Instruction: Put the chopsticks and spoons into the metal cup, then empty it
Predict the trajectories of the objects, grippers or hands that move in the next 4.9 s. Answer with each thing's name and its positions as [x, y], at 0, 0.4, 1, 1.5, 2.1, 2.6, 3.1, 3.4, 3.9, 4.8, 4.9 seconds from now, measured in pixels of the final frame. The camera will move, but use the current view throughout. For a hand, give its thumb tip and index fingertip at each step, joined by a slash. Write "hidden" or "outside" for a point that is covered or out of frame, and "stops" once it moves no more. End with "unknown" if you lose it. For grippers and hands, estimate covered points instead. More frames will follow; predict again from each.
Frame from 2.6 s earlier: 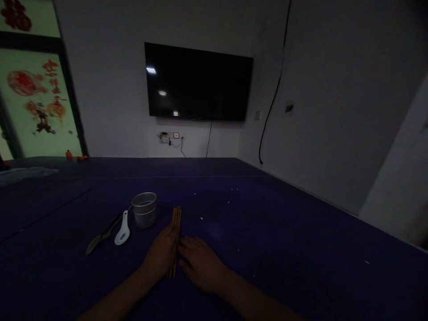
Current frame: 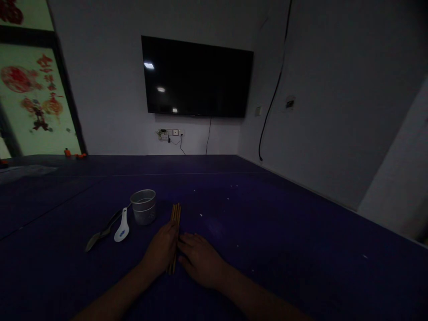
left hand: [175, 234]/[182, 226] [175, 233]/[183, 227] [177, 234]/[184, 228] [176, 233]/[183, 228] [176, 235]/[184, 229] [179, 231]/[185, 231] [181, 232]/[184, 230] [182, 233]/[182, 227] [181, 233]/[184, 227] [133, 216]/[130, 216] [121, 212]/[116, 210]
right hand: [180, 261]/[172, 248] [180, 261]/[172, 249] [179, 261]/[172, 249] [180, 261]/[172, 247] [180, 261]/[172, 246] [181, 261]/[173, 248] [181, 257]/[173, 243] [182, 255]/[175, 242] [182, 256]/[175, 239] [182, 247]/[176, 237] [182, 246]/[176, 244]

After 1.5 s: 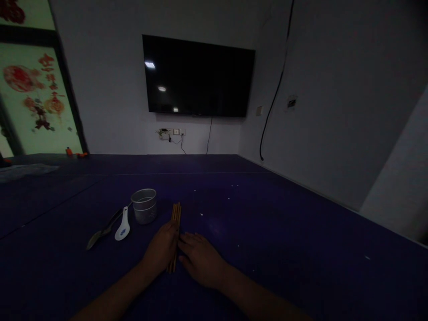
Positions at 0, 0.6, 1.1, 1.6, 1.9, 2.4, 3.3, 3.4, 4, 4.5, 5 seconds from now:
white ceramic spoon: [123, 226] [123, 226] [123, 226] [123, 226] [123, 226] [123, 226] [123, 226] [123, 226] [125, 222] [106, 206] [179, 228]
left hand: [176, 232]/[183, 227] [177, 234]/[184, 228] [179, 230]/[185, 231] [181, 231]/[185, 229] [182, 232]/[183, 226] [182, 232]/[184, 226] [133, 215]/[130, 215] [122, 211]/[117, 208] [129, 222]/[122, 232] [109, 206]/[106, 212] [181, 224]/[181, 235]
right hand: [180, 260]/[173, 246] [181, 260]/[173, 245] [181, 259]/[173, 247] [182, 256]/[174, 242] [183, 254]/[175, 241] [183, 255]/[175, 238] [182, 246]/[176, 236] [182, 245]/[177, 243] [183, 246]/[184, 256] [184, 243]/[182, 252] [183, 240]/[180, 247]

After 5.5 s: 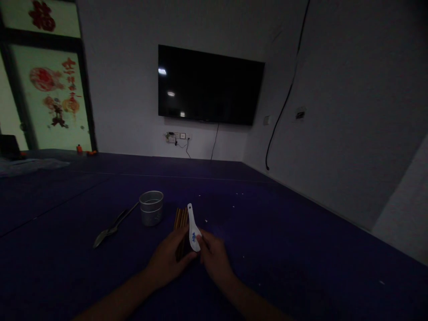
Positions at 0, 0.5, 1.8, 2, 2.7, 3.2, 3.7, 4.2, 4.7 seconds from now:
white ceramic spoon: [193, 230] [195, 234] [191, 241] [191, 240] stops
left hand: [193, 254]/[192, 224] [193, 256]/[195, 226] [189, 257]/[195, 240] [189, 255]/[194, 239] [187, 248]/[194, 237] [143, 220]/[138, 225] [124, 219]/[117, 226] [119, 223]/[117, 232] [115, 223]/[114, 232]
right hand: [196, 235]/[188, 238] [195, 247]/[187, 250] [190, 241]/[186, 242] [192, 244]/[189, 249] [189, 248]/[187, 236] [192, 243]/[189, 237] [192, 243]/[187, 242] [191, 244]/[186, 244] [191, 244]/[185, 247]

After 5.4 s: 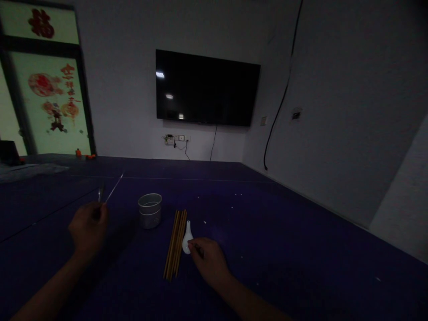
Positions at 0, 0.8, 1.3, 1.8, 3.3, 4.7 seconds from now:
metal spoon with thin straight handle: [107, 200] [206, 228] [207, 233] [204, 232] [202, 238] [197, 238]
metal spoon with wide curved handle: [99, 206] [192, 229] [180, 220] [179, 220] [180, 228] [182, 223]
left hand: [104, 205]/[105, 207] [192, 244]/[198, 238] [181, 237]/[187, 215] [181, 237]/[188, 217] [182, 242]/[186, 225] [187, 241]/[190, 225]
right hand: [190, 245]/[185, 250] [201, 229]/[196, 242] [205, 225]/[203, 240] [201, 237]/[197, 230] [199, 235]/[198, 230] [196, 243]/[189, 243]

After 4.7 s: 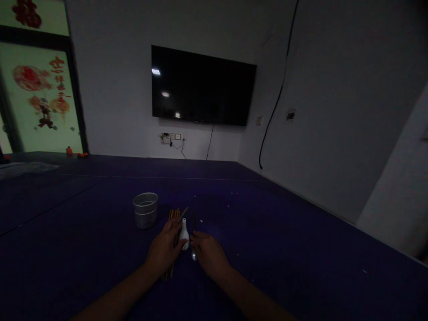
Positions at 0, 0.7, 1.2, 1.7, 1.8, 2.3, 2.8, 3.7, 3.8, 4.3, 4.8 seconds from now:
left hand: [184, 240]/[186, 224] [183, 240]/[187, 224] [182, 239]/[187, 227] [183, 239]/[188, 228] [183, 239]/[188, 228] [183, 240]/[188, 230] stops
right hand: [193, 242]/[185, 242] [189, 246]/[185, 242] [189, 246]/[185, 245] [189, 247]/[185, 245] [189, 247]/[185, 246] [189, 247]/[185, 246] [189, 247]/[185, 245] [189, 247]/[185, 243] [189, 248]/[185, 243] [189, 247]/[185, 243] [187, 254]/[185, 243]

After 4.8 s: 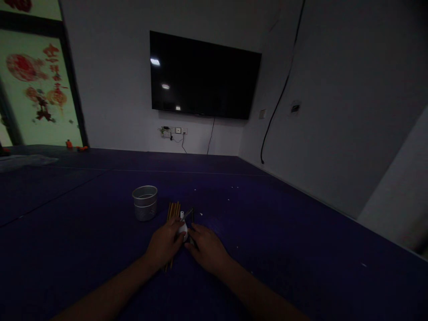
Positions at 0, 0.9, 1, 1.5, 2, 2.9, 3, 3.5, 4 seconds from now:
metal spoon with wide curved handle: [182, 220] [182, 221] [182, 221] [183, 220] [182, 219] [193, 223] [198, 225] [209, 221] [208, 214]
left hand: [183, 234]/[188, 225] [183, 233]/[188, 225] [183, 234]/[188, 225] [183, 233]/[188, 225] [182, 230]/[187, 222] [183, 237]/[191, 232] [185, 241]/[193, 237] [190, 243]/[196, 235] [189, 239]/[193, 229]
right hand: [186, 246]/[184, 235] [186, 246]/[184, 234] [186, 246]/[185, 235] [186, 246]/[184, 235] [186, 245]/[184, 233] [192, 228]/[187, 225] [193, 227]/[187, 224] [211, 217]/[201, 226] [203, 217]/[201, 231]

